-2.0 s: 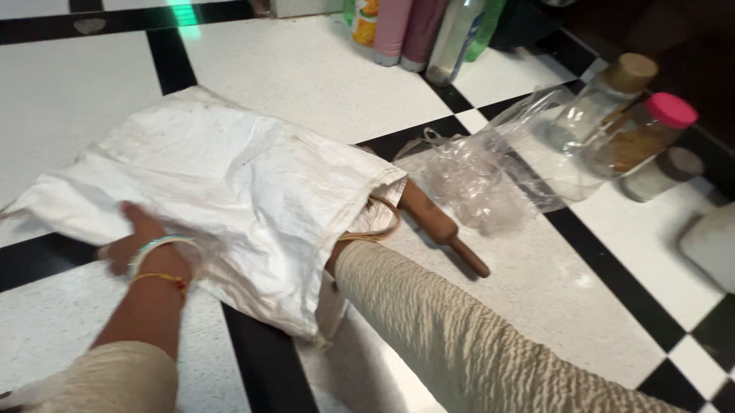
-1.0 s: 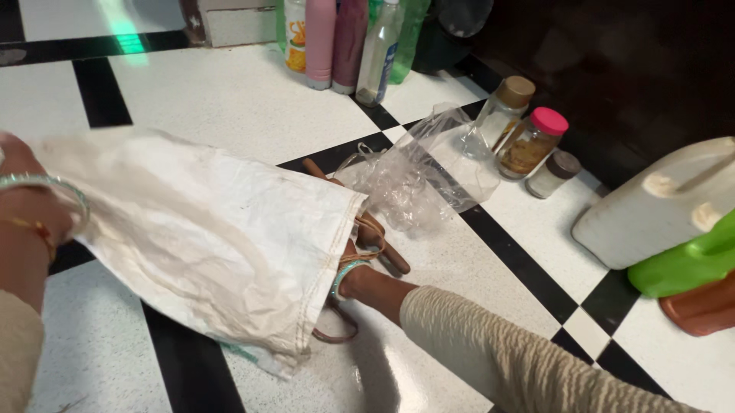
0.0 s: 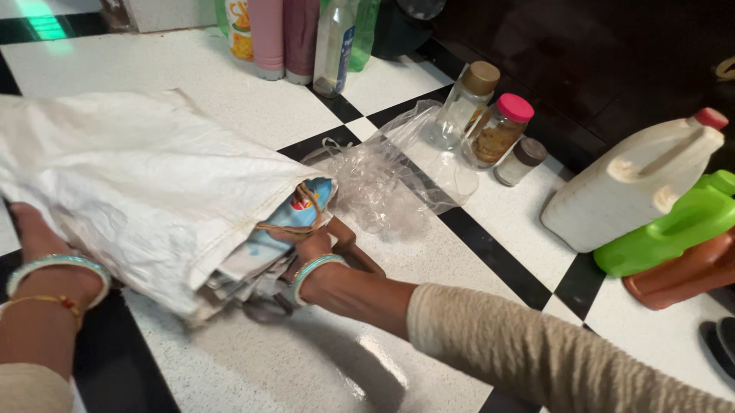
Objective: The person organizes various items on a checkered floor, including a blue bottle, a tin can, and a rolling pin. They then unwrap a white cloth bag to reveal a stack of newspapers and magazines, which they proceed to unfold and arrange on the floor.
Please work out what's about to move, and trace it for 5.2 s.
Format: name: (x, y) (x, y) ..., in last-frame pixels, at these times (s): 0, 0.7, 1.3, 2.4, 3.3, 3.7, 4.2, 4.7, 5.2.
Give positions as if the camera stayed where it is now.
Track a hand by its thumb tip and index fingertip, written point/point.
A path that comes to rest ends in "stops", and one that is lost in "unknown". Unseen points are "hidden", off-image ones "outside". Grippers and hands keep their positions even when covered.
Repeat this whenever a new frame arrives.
white cloth bag: (138, 189) (110, 261) (127, 298) (152, 272) (118, 245) stops
stack of magazines and papers: (270, 247) (240, 287) (259, 270) hidden (238, 256) (259, 248) (256, 265) (255, 258) (308, 264)
left hand: (15, 200)/(61, 211) (172, 176)/(193, 167) (124, 220)/(111, 215) (229, 293)/(218, 256) (163, 313)/(139, 299) (162, 245)/(148, 247) (197, 261)/(179, 272) (199, 246)/(186, 242) (204, 197)/(214, 216)
right hand: (285, 224)/(274, 225) (251, 296)/(272, 251) (310, 260)/(316, 235) (464, 111)/(457, 108) (317, 256)/(320, 252) (350, 299)/(352, 305) (323, 243)/(349, 214) (304, 268)/(336, 248) (343, 270)/(356, 266)

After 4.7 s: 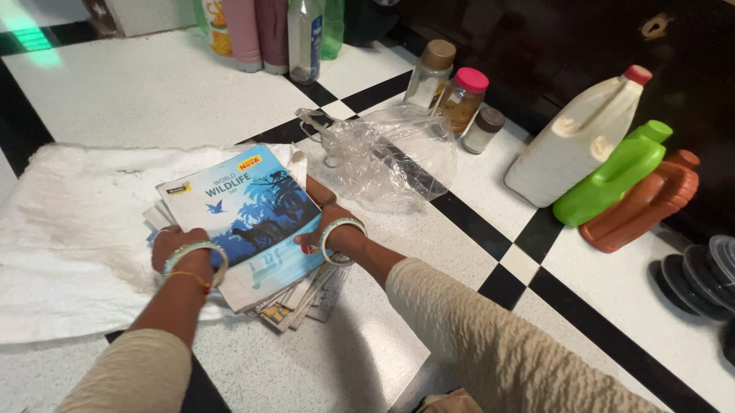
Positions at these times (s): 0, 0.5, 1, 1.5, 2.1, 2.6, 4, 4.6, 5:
stack of magazines and papers: (243, 227) (286, 223) (473, 212) (396, 221) (286, 219) stops
Rajasthan Patrika newspaper: hidden hidden (340, 199) (260, 199) (161, 91) (258, 197) (262, 204) (241, 230) (239, 233)
left hand: (195, 235)/(182, 232) (193, 186)/(205, 204) (342, 130)/(327, 158) (212, 114)/(199, 127) (50, 24)/(68, 72) (169, 182)/(176, 196) (203, 208)/(195, 212) (152, 239)/(143, 251) (88, 230)/(124, 238)
right hand: (295, 243)/(324, 223) (331, 242)/(345, 239) (441, 153)/(409, 172) (341, 194)/(348, 188) (252, 169)/(260, 186) (328, 204)/(331, 195) (238, 282)/(241, 256) (299, 204)/(295, 192) (216, 303)/(208, 276)

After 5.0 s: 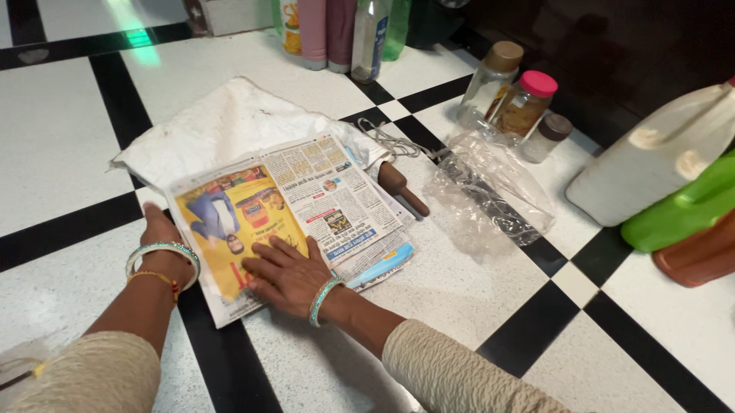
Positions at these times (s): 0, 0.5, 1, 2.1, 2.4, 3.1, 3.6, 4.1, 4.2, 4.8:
Rajasthan Patrika newspaper: (281, 224) (276, 221) (280, 210) (335, 164) (334, 158) (351, 169) (377, 241) (364, 260) (363, 260) (352, 261)
left hand: (152, 204)/(180, 215) (207, 246)/(188, 245) (203, 223)/(195, 224) (333, 288)/(351, 262) (317, 257)/(335, 245) (287, 187)/(318, 202) (326, 269)/(313, 261) (308, 297)/(289, 302) (305, 301)/(290, 303) (277, 266)/(251, 271)
right hand: (253, 287)/(248, 260) (275, 255)/(284, 218) (257, 291)/(258, 219) (362, 198)/(360, 196) (364, 192)/(360, 195) (388, 211)/(371, 207) (445, 258)/(445, 260) (349, 297)/(359, 254) (347, 294)/(363, 255) (342, 279)/(359, 237)

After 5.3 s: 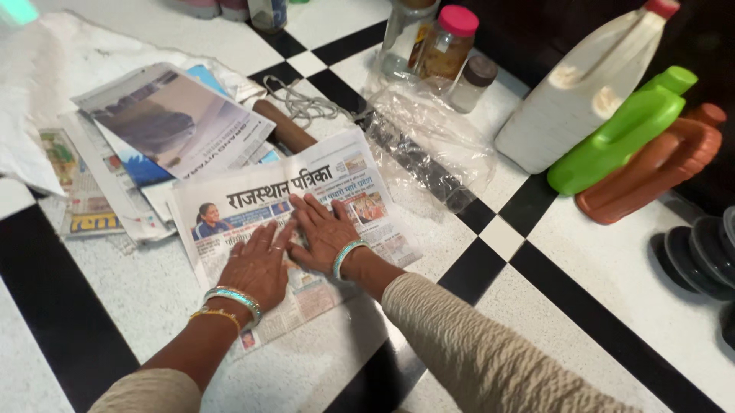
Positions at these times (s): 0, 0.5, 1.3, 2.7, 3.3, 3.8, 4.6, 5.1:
Rajasthan Patrika newspaper: (293, 229) (295, 236) (319, 241) (295, 290) (300, 303) stops
left hand: (284, 264)/(284, 221) (307, 291)/(273, 234) (323, 322)/(286, 246) (278, 283)/(268, 244) (273, 273)/(261, 253) (261, 274)/(252, 249) (279, 278)/(249, 249) (284, 275)/(250, 253)
right hand: (293, 250)/(299, 213) (312, 260)/(294, 216) (333, 267)/(289, 217) (257, 265)/(263, 223) (328, 215)/(338, 184) (303, 278)/(304, 234) (310, 283)/(306, 243) (296, 294)/(282, 259)

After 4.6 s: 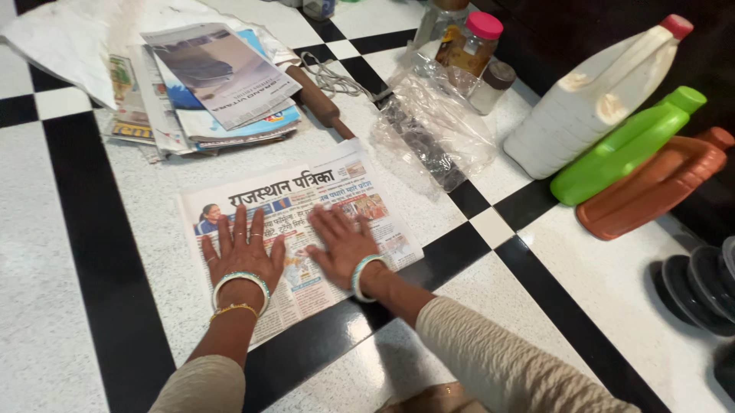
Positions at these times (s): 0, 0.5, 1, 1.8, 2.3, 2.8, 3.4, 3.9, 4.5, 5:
Rajasthan Patrika newspaper: (301, 239) (301, 239) (301, 239) (306, 234) (307, 228) (318, 225) (361, 224) (366, 228) (375, 225) (365, 221)
left hand: (281, 240)/(258, 210) (286, 237)/(259, 213) (268, 239)/(188, 232) (238, 242)/(221, 252) (237, 227)/(228, 232) (256, 207)/(253, 211) (331, 185)/(331, 187) (364, 202)/(355, 206) (387, 209)/(379, 214) (307, 172)/(307, 182)
right hand: (310, 247)/(311, 212) (295, 256)/(287, 223) (293, 251)/(295, 214) (294, 251)/(302, 211) (295, 246)/(302, 211) (306, 245)/(303, 222) (334, 288)/(329, 275) (338, 293)/(329, 283) (358, 303)/(342, 288) (337, 316)/(340, 254)

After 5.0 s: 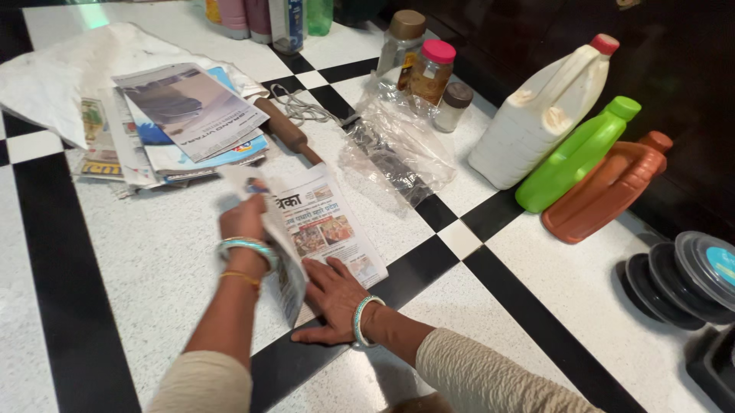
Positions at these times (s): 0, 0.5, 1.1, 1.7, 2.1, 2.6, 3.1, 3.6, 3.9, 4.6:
Rajasthan Patrika newspaper: (308, 241) (279, 249) (217, 223) (246, 216) (254, 261) (243, 263) (236, 273) stops
left hand: (261, 197)/(264, 208) (183, 255)/(188, 255) (175, 237)/(184, 230) (208, 221)/(219, 219) (209, 251)/(203, 250) (207, 267)/(200, 267) (218, 257)/(166, 225) (282, 236)/(271, 216) (253, 234)/(213, 213) (261, 255)/(244, 231)
right hand: (294, 341)/(297, 277) (295, 324)/(290, 268) (281, 265)/(249, 216) (299, 227)/(295, 197) (312, 298)/(298, 258) (270, 264)/(274, 230) (248, 281)/(259, 236) (252, 291)/(268, 237) (252, 295)/(269, 243) (241, 323)/(252, 264)

